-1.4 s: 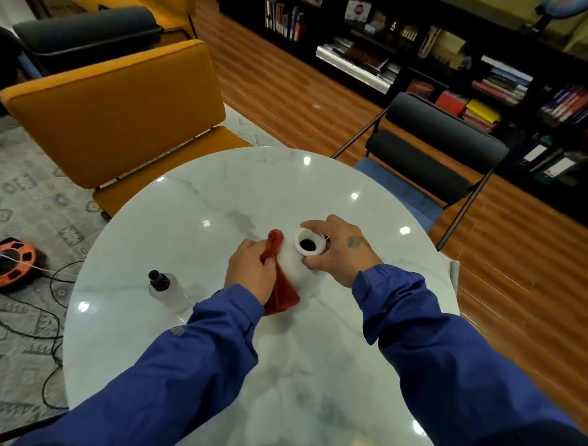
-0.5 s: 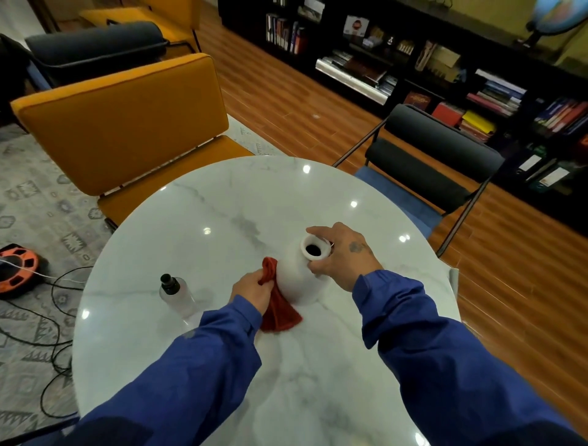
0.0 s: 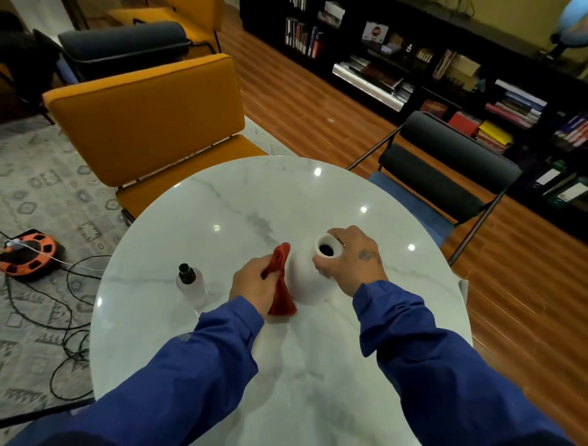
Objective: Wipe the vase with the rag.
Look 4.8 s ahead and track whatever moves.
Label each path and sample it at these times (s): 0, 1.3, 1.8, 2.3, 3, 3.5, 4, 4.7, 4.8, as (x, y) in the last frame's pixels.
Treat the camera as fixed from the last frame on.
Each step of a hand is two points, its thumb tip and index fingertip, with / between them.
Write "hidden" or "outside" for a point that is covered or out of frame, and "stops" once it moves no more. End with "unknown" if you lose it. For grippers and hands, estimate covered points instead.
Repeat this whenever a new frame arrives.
white ceramic vase: (313, 271) (322, 279) (329, 283) (326, 280) (324, 286) (326, 281) (328, 282) (327, 290) (348, 281)
red rag: (280, 283) (290, 305) (316, 256) (297, 273) (346, 252) (333, 225) (318, 226) (316, 271) (334, 282)
left hand: (280, 262)/(284, 260) (288, 285)/(291, 280) (319, 256)/(325, 251) (298, 259)/(307, 251) (334, 253)/(347, 248) (329, 225)/(337, 221) (322, 220)/(332, 213) (349, 243)/(348, 250) (350, 243)/(344, 253)
right hand: (315, 260)/(324, 251) (319, 266)/(338, 256) (334, 283)/(332, 252) (325, 273)/(343, 255) (328, 269)/(342, 250) (327, 270)/(343, 251) (328, 271)/(344, 254) (330, 268)/(345, 252) (340, 271)/(350, 249)

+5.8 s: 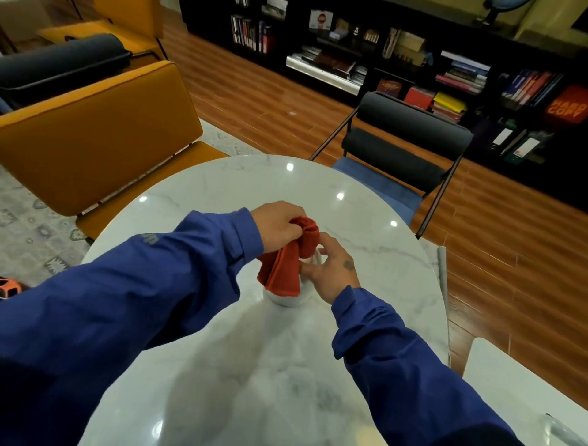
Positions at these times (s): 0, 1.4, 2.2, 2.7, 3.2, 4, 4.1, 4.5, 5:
white ceramic vase: (300, 280) (286, 246) (288, 227) (337, 222) (353, 230) (348, 244) (349, 246) (352, 233) (332, 232)
red rag: (287, 257) (265, 283) (289, 295) (262, 237) (310, 279) (265, 253) (285, 252) (288, 299) (316, 301)
left hand: (299, 227)/(305, 230) (253, 249)/(261, 240) (270, 267)/(285, 260) (266, 234)/(263, 236) (324, 298)/(320, 292) (263, 249)/(259, 247) (292, 254)/(281, 255) (288, 280)/(291, 275) (303, 276)/(307, 260)
right hand: (291, 260)/(302, 238) (303, 230)/(313, 205) (305, 208)/(321, 186) (352, 203)/(371, 184) (367, 212)/(385, 194) (358, 225)/(373, 208) (359, 225)/(374, 209) (378, 213)/(389, 196) (360, 210)/(374, 192)

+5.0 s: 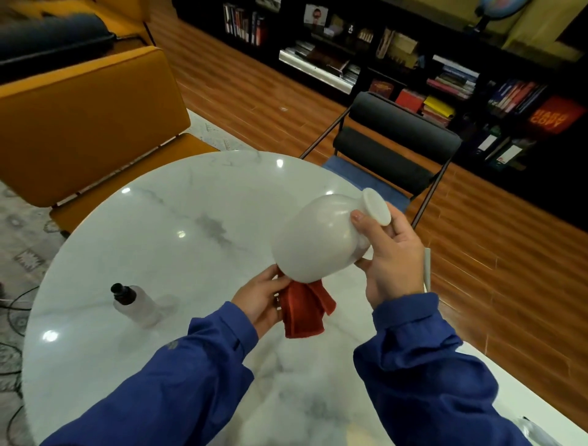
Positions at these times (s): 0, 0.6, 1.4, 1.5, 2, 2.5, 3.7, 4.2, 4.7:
white ceramic vase: (323, 237) (324, 236) (323, 244) (323, 243) (321, 236) (284, 261) (291, 273) (283, 265) (286, 265)
red rag: (304, 306) (304, 306) (274, 281) (279, 287) (269, 294) (229, 266) (346, 265) (311, 263) (310, 284)
left hand: (292, 279)/(297, 263) (291, 283)/(296, 270) (266, 268)/(272, 254) (271, 274)/(276, 260) (258, 280)/(265, 268) (233, 261)/(229, 247) (299, 219)/(298, 210) (289, 275)/(274, 239) (289, 276)/(272, 238)
right hand: (353, 215)/(368, 197) (353, 216)/(366, 200) (351, 224)/(367, 210) (353, 222)/(368, 209) (329, 215)/(347, 200) (283, 246)/(297, 228) (355, 246)/(359, 227) (311, 238)/(288, 228) (306, 248)/(293, 249)

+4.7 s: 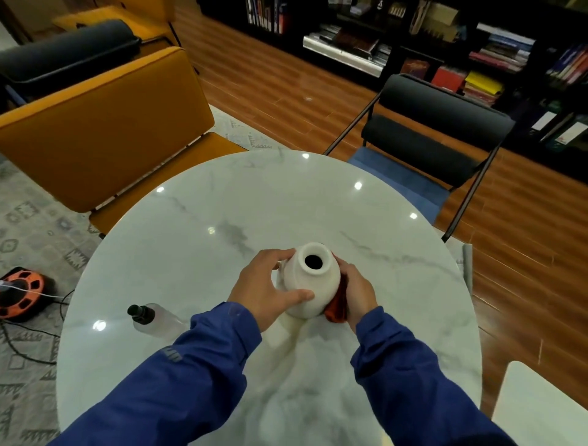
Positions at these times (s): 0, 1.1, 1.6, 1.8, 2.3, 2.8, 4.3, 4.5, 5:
red rag: (337, 302) (345, 296) (372, 290) (321, 261) (319, 267) (314, 286) (277, 284) (279, 302) (282, 314)
left hand: (313, 294)/(294, 251) (312, 295)/(294, 251) (319, 296)/(306, 252) (322, 291)/(314, 259) (321, 290)/(321, 266) (298, 275)/(294, 270) (281, 259)/(285, 264) (273, 275)/(276, 270) (273, 293)/(277, 292)
right hand: (332, 261)/(317, 261) (348, 285)/(331, 252) (380, 280)/(371, 246) (336, 282)/(301, 254) (330, 275)/(309, 270) (318, 268)/(317, 243) (300, 291)/(319, 255) stops

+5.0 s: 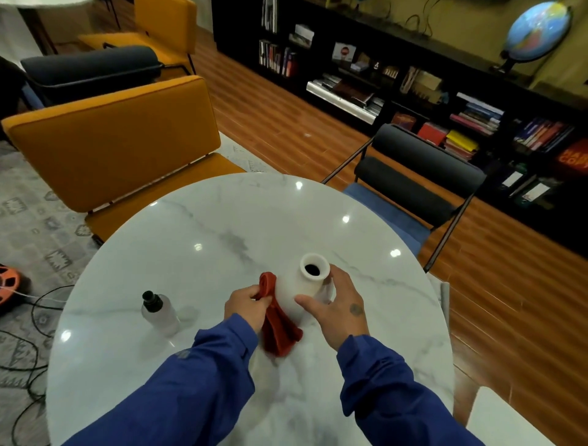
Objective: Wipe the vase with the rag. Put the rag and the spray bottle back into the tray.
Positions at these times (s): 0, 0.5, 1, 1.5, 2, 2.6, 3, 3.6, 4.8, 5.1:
red rag: (277, 319) (271, 294) (264, 350) (273, 323) (327, 395) outside outside outside hidden hidden
left hand: (270, 298)/(274, 297) (290, 257)/(287, 274) (258, 331)/(264, 326) (264, 322)/(275, 301) (345, 380)/(346, 358) outside outside outside (125, 300)/(137, 269) (137, 330)/(153, 301)
right hand: (298, 296)/(318, 263) (299, 296)/(319, 264) (300, 299)/(316, 270) (318, 344)/(319, 318) (349, 409)/(351, 413) outside outside outside (178, 329)/(186, 296) (155, 330)/(172, 290)

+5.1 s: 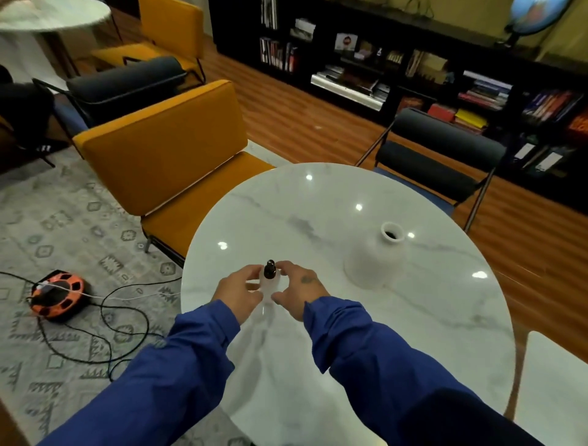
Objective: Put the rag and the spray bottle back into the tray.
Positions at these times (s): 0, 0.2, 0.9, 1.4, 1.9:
clear spray bottle with black nozzle: (268, 281) (279, 281) outside outside outside
left hand: (260, 294)/(264, 271) (278, 288)/(276, 271) outside outside outside
right hand: (275, 291)/(277, 262) (283, 291)/(284, 268) (572, 361)/(587, 354) outside outside

